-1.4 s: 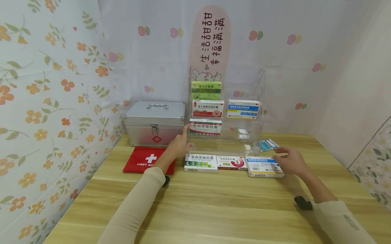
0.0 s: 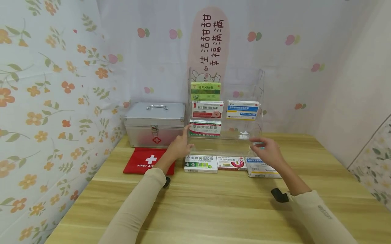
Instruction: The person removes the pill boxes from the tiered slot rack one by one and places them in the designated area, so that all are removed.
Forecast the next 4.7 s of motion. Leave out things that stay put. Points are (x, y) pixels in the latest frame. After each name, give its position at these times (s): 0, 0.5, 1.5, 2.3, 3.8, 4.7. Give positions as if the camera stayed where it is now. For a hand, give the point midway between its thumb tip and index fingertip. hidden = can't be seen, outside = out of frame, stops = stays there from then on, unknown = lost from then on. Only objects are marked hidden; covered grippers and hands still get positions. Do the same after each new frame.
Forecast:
white pill box with magenta and green bands: (205, 128) (205, 128) (205, 128) (205, 129) (216, 126) (220, 141)
right hand: (252, 143) (241, 138) (221, 132) (218, 135) (230, 128) (235, 141)

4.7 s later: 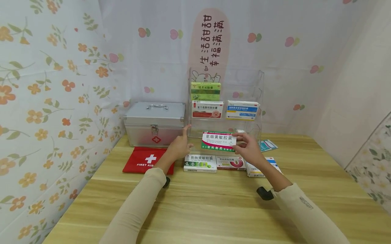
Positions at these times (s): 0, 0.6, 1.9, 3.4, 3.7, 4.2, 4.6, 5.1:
white pill box with magenta and green bands: (219, 141) (216, 154) (210, 174) (202, 178) stops
right hand: (234, 141) (232, 152) (225, 170) (216, 177) (216, 177) (215, 177) (216, 177) (217, 174)

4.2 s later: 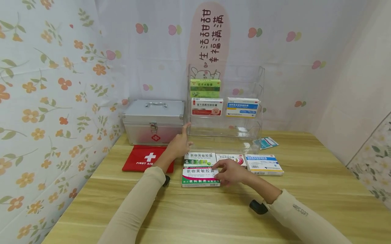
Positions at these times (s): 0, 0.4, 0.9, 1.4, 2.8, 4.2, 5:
right hand: (215, 175) (216, 176) (217, 173) (223, 159) (251, 123) (251, 109) (250, 109)

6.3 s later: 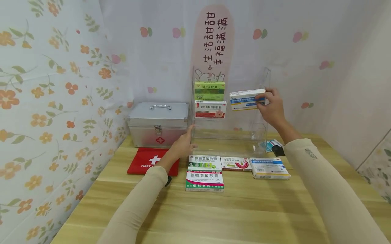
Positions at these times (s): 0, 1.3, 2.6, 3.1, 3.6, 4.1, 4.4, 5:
white pill box with blue and yellow bands: (247, 100) (248, 117) (242, 143) (242, 152) (244, 162) (244, 168) (245, 172) (245, 178)
right hand: (260, 101) (260, 116) (256, 141) (256, 150) (257, 160) (257, 164) (258, 166) (258, 172)

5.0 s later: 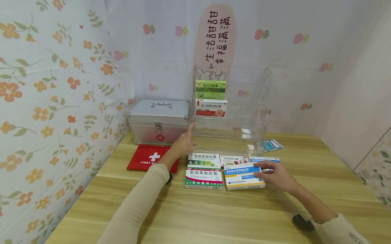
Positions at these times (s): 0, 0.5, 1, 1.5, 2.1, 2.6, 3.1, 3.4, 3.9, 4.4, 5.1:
white pill box with blue and yellow bands: (244, 176) (243, 178) (242, 178) (241, 180) (238, 182) stops
right hand: (257, 171) (257, 172) (257, 175) (256, 179) (254, 182) (254, 182) (256, 180) (256, 174) (251, 162) (247, 145) (242, 135)

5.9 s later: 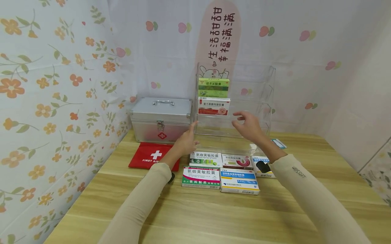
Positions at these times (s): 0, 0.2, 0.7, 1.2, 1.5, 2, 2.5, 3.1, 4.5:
white and red pill box: (214, 106) (214, 106) (214, 106) (213, 106) (212, 106) (213, 106) (213, 105) (218, 102) (231, 118)
right hand: (235, 118) (233, 115) (228, 111) (227, 111) (226, 110) (226, 111) (226, 108) (232, 104) (246, 116)

